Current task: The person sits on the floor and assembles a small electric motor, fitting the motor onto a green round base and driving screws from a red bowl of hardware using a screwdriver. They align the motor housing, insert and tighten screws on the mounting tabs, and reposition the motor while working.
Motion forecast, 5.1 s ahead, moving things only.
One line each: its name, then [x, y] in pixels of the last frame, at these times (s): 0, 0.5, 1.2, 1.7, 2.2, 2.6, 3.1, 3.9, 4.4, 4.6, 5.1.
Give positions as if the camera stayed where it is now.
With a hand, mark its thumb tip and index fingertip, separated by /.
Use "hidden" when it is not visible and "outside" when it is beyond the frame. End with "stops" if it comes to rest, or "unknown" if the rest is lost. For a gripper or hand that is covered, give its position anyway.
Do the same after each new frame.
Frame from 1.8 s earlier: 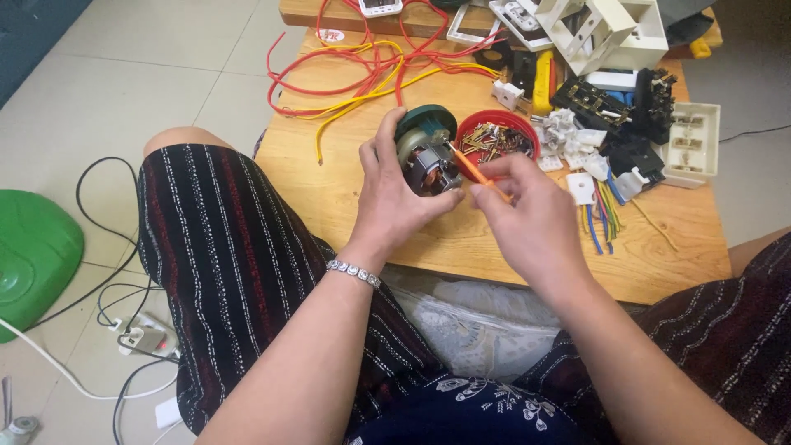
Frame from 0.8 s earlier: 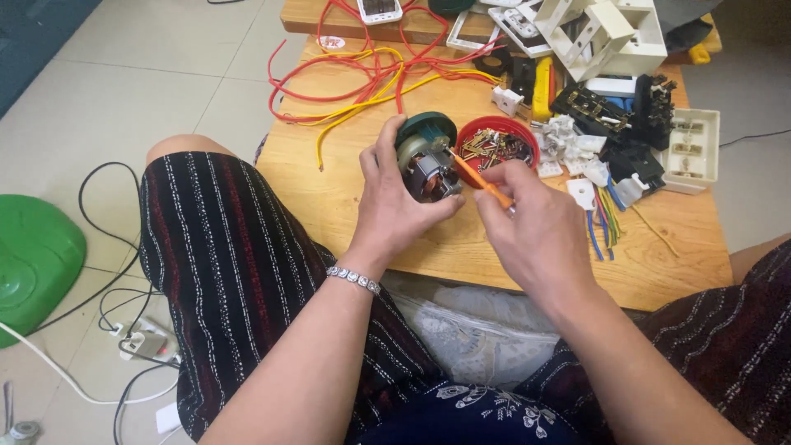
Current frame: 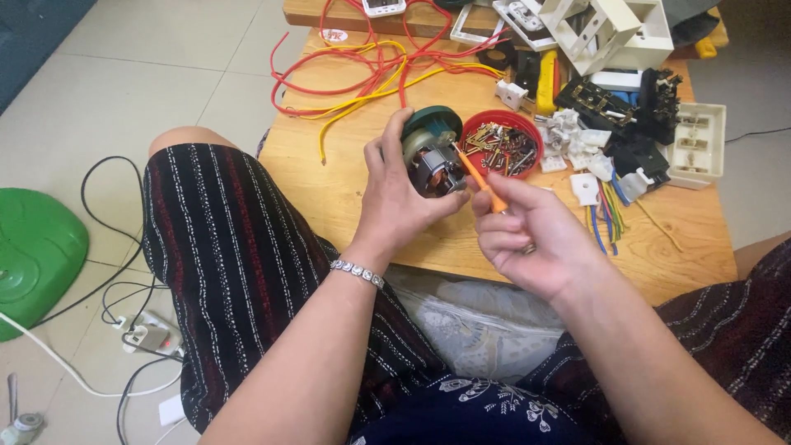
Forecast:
left hand: [468, 192]/[409, 101] [468, 193]/[407, 102] [466, 197]/[407, 103] [466, 198]/[410, 104] [466, 200]/[411, 106] [467, 199]/[411, 107] [468, 201]/[413, 109] [467, 202]/[410, 113] [455, 203]/[401, 107] stops
right hand: [490, 173]/[480, 183] [487, 177]/[478, 186] [481, 196]/[483, 182] [495, 180]/[480, 180] [484, 191]/[483, 184] [490, 178]/[473, 188] [494, 198]/[484, 171] [496, 182]/[492, 183] [488, 204]/[471, 169] [485, 207]/[467, 172] [485, 196]/[479, 192]

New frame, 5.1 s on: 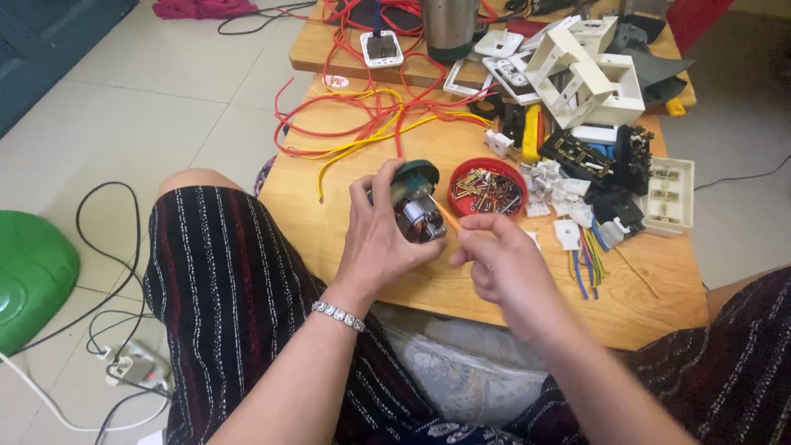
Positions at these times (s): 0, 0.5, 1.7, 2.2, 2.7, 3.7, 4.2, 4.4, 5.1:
orange screwdriver: [454, 222] [455, 234] [452, 226] [458, 242] [454, 230] [454, 227] [446, 217] [450, 224] [453, 222]
right hand: [466, 238]/[462, 233] [464, 228]/[457, 228] [461, 227]/[454, 222] [447, 226]/[445, 220] [457, 232]/[447, 211] [462, 221]/[453, 218] [457, 243]/[444, 208] [455, 230]/[447, 207] [471, 223]/[464, 221]

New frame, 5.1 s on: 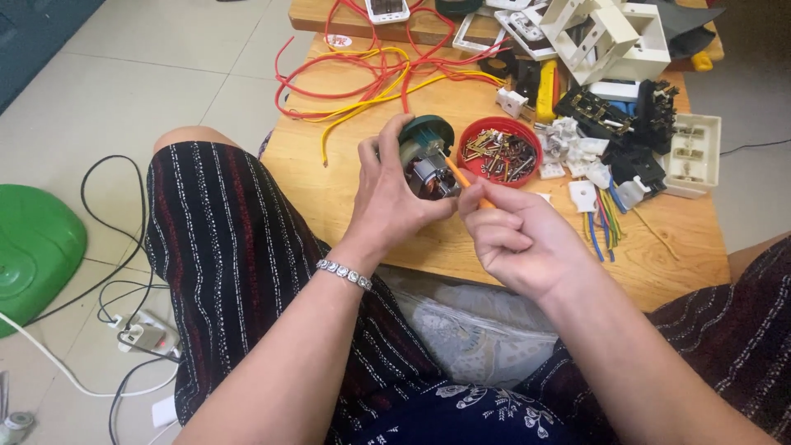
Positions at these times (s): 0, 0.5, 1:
orange screwdriver: [465, 182] [459, 181] [461, 159]
left hand: [460, 201]/[409, 112] [456, 202]/[407, 113] [462, 184]/[386, 111]
right hand: [484, 181]/[477, 180] [467, 180]/[460, 169] [458, 170]/[462, 156]

